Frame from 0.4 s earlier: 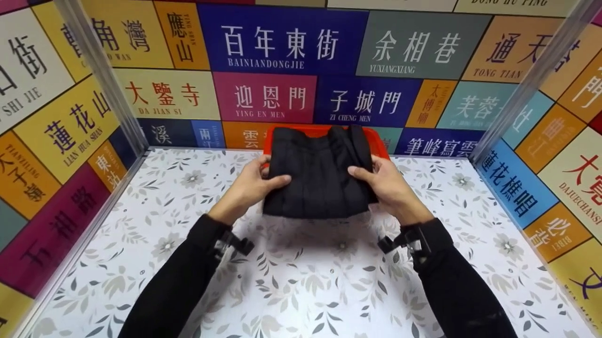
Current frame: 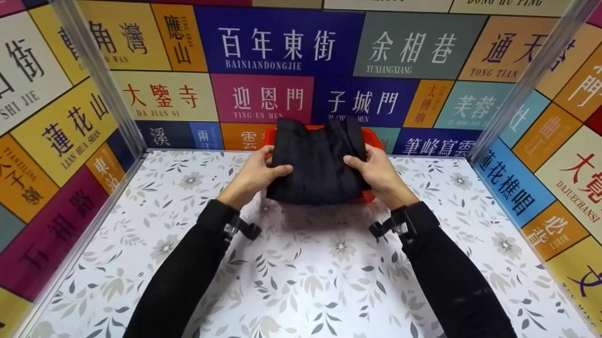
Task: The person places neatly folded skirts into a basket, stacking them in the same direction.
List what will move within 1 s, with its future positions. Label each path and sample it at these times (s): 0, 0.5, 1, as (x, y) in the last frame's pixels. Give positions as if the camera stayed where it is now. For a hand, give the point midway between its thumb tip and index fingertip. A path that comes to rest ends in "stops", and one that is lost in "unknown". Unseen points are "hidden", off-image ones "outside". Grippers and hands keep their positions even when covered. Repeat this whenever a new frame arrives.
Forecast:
folded black pleated skirt: (318, 162) (318, 153) (317, 148)
left hand: (295, 156) (296, 147) (295, 144)
right hand: (349, 149) (349, 141) (346, 137)

